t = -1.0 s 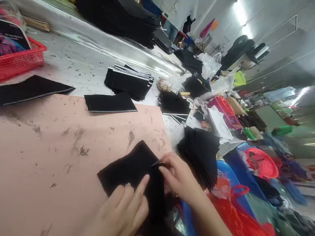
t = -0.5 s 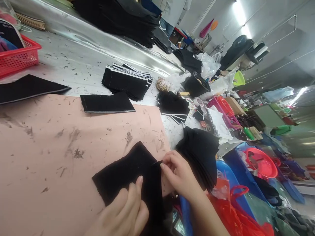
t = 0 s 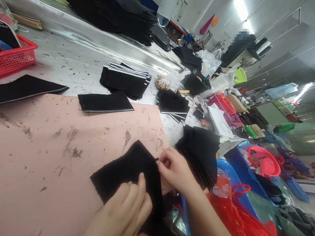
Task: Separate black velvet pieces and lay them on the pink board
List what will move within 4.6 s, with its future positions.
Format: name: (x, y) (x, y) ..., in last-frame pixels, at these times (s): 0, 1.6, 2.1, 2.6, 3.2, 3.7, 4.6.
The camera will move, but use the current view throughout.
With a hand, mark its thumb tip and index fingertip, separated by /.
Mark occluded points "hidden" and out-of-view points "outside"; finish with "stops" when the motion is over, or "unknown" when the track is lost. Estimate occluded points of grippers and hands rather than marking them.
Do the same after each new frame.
shaped black velvet panel: (130, 176) hidden (161, 145) (161, 145) (161, 145) (161, 145) (157, 163)
tape-edged black velvet piece: hidden hidden (119, 89) (135, 226) outside outside outside
left hand: (151, 230)/(147, 192) (90, 91)/(85, 83) (108, 79)/(103, 73) (137, 180)/(133, 188) outside/(115, 223) (91, 216)/(95, 216) outside

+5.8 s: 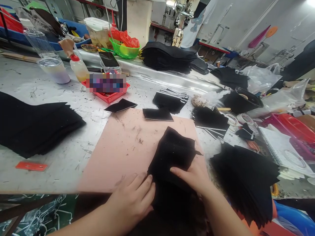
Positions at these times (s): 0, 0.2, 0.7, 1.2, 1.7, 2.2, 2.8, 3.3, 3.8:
tape-edged black velvet piece: (170, 200) (170, 199) (170, 198) (173, 195) (174, 198) (174, 194) (168, 196) (167, 194) (166, 194)
left hand: (153, 201)/(155, 186) (153, 200)/(155, 186) (152, 201)/(155, 186) (153, 202)/(156, 185) (162, 207)/(171, 187) (173, 225)/(172, 187) (179, 221)/(183, 199) stops
right hand: (171, 166)/(169, 154) (171, 165)/(170, 154) (171, 164)/(170, 154) (177, 168)/(176, 154) (179, 171)/(179, 154) (184, 169)/(183, 155) (189, 178)/(188, 169) (194, 183)/(188, 165) (193, 181)/(189, 165)

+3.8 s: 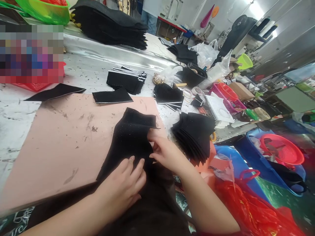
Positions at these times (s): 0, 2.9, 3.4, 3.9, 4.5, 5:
shaped black velvet panel: (131, 136) hidden outside stops
tape-edged black velvet piece: hidden hidden (105, 80) (99, 77) (79, 198) (92, 209)

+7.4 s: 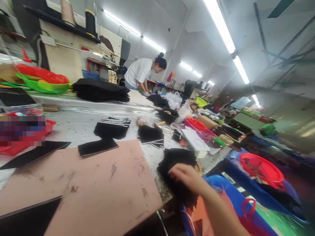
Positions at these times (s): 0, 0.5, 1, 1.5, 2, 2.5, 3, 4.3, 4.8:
tape-edged black velvet piece: (98, 146) (101, 152) (115, 193) (109, 200) (105, 204) (105, 203) (106, 201) (113, 203) (112, 200)
shaped black velvet panel: hidden hidden (169, 198) outside outside outside outside (131, 226) (132, 225)
right hand: (172, 171)/(170, 175) (180, 158)/(178, 157) (152, 204)/(150, 203) (105, 234)/(107, 235) (103, 232)/(108, 235) (104, 233)/(109, 233) (106, 233)/(114, 226) (144, 189)/(144, 182) (144, 189)/(143, 182)

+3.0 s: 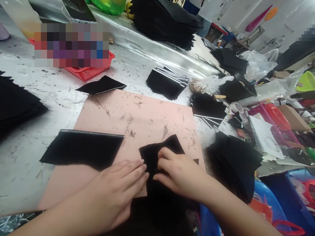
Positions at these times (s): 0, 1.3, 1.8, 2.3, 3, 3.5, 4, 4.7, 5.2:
tape-edged black velvet piece: (160, 153) (159, 151) (159, 149) (160, 147) (158, 160) (156, 172) (165, 105) (151, 121) (152, 118)
tape-edged black velvet piece: (84, 148) (84, 148) (84, 148) (84, 148) (84, 148) (116, 143) (152, 183) (155, 187) (155, 182)
shaped black velvet panel: (166, 202) (177, 181) (178, 181) (183, 189) (185, 194) (186, 198) (155, 137) (151, 150) (151, 146)
right hand: (156, 176)/(162, 173) (193, 157)/(193, 150) (191, 157)/(191, 149) (191, 161)/(181, 153) unknown

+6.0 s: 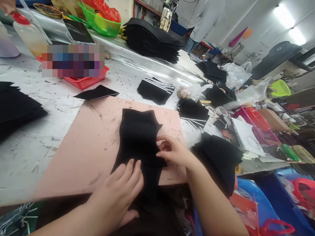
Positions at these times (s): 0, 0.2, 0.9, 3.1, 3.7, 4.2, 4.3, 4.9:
tape-edged black velvet piece: (144, 177) (142, 177) (131, 176) hidden hidden hidden hidden hidden
tape-edged black velvet piece: (97, 93) (97, 93) (97, 93) hidden hidden (140, 146) (142, 148) (144, 153)
shaped black velvet panel: hidden hidden hidden hidden (210, 154) (214, 160) (219, 163) (154, 197)
left hand: (141, 212)/(143, 174) (140, 211)/(143, 174) (154, 213)/(161, 174) unknown
right hand: (158, 155)/(155, 142) (157, 155)/(154, 142) (157, 154)/(154, 145) (176, 112)/(177, 108) (216, 138)/(216, 132) (233, 142)/(225, 140) (235, 147)/(225, 147) (142, 174)/(143, 175)

